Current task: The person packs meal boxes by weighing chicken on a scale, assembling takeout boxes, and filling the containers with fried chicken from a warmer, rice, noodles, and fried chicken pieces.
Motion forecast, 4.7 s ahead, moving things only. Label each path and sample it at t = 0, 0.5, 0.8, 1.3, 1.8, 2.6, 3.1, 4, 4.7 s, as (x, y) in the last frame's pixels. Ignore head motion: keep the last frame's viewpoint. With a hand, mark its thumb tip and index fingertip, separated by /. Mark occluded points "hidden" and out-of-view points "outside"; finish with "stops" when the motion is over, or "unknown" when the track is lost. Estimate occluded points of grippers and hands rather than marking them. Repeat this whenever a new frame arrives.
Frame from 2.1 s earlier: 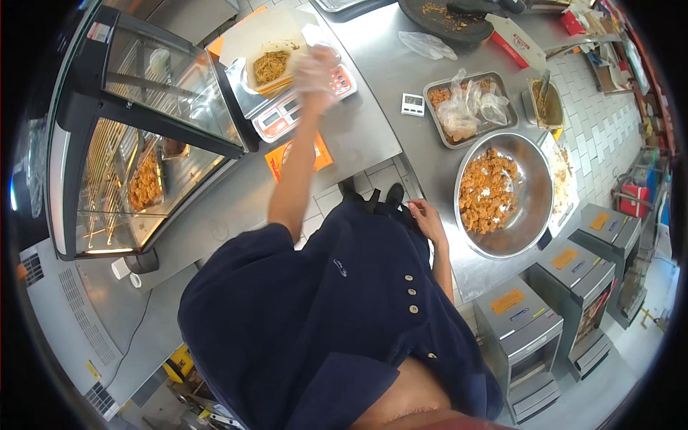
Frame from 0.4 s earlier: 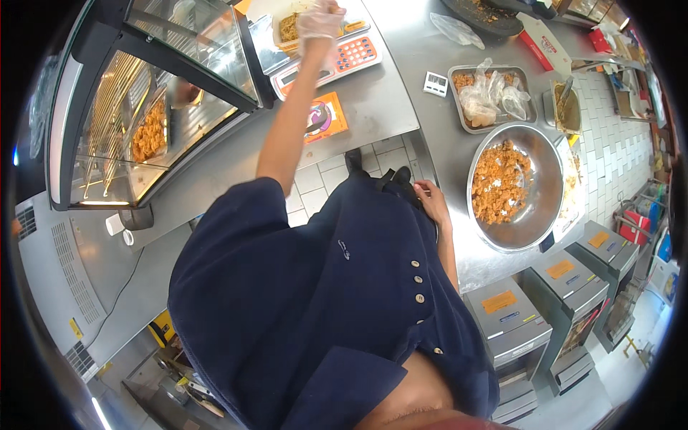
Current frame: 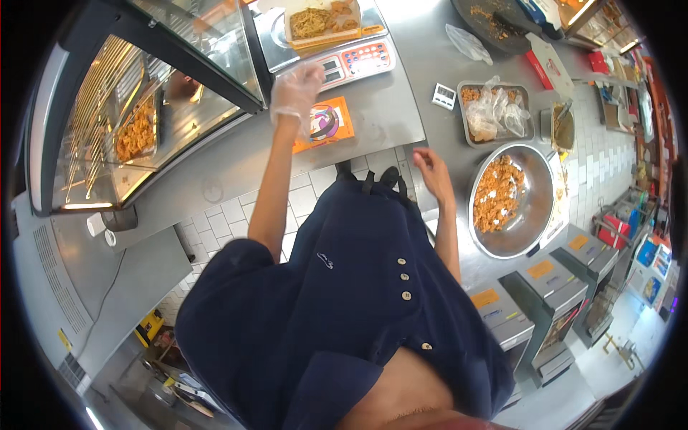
handful of fried chicken pieces: hidden hidden hidden hidden hidden (514, 173) (500, 184) (325, 18) (334, 19)
left hand: (320, 74)/(319, 73) (323, 22)/(310, 25) (324, 23)/(314, 21) (338, 19)/(331, 15) (493, 159)/(494, 156) (508, 182)/(508, 176) (500, 194)/(496, 189) (296, 49)/(297, 44) (315, 144)/(320, 146)
right hand: (417, 156)/(417, 153) (388, 187)/(389, 182) (395, 181)/(397, 177) (391, 179)/(393, 176) (403, 183)/(402, 180) (420, 212)/(416, 208) (420, 206)/(417, 203) (382, 143)/(382, 141) (359, 2)/(367, 8)

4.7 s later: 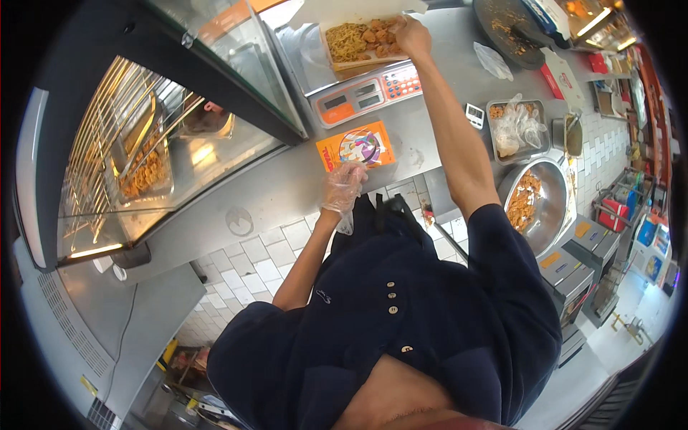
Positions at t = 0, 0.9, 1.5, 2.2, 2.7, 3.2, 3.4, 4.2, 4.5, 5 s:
takeout box with noodles and chicken: (365, 42) (488, 287) (483, 324) (573, 245) (600, 191) (595, 117) (592, 92) (582, 61) stops
handful of fried chicken pieces: (381, 37) (493, 298) (487, 335) (575, 250) (601, 192) (592, 115) (588, 89) (573, 59) hidden hidden
left hand: (361, 171)/(365, 173) (462, 270)/(458, 264) (530, 288)/(524, 286) (573, 235)/(566, 235) (596, 184)/(584, 180) (581, 117)/(572, 113) (580, 90)/(571, 87) (566, 65)/(557, 65) (571, 77)/(562, 74) (576, 70)/(559, 72)
right hand: (399, 17)/(403, 23) (498, 296)/(494, 284) (490, 347)/(484, 342) (580, 254)/(576, 248) (608, 189)/(602, 184) (602, 107)/(595, 105) (597, 82)/(590, 79) unknown

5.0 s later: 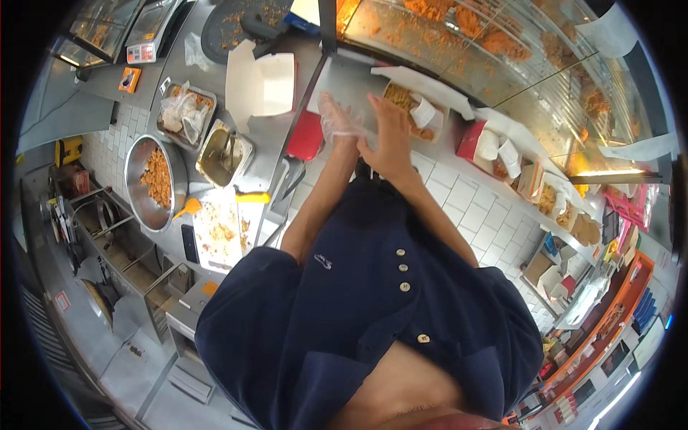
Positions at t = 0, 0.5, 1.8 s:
left hand: (326, 94)/(325, 98) (358, 131)/(349, 114) (310, 71)/(298, 66)
right hand: (364, 136)/(375, 97) (347, 87)/(353, 79) (324, 16)/outside

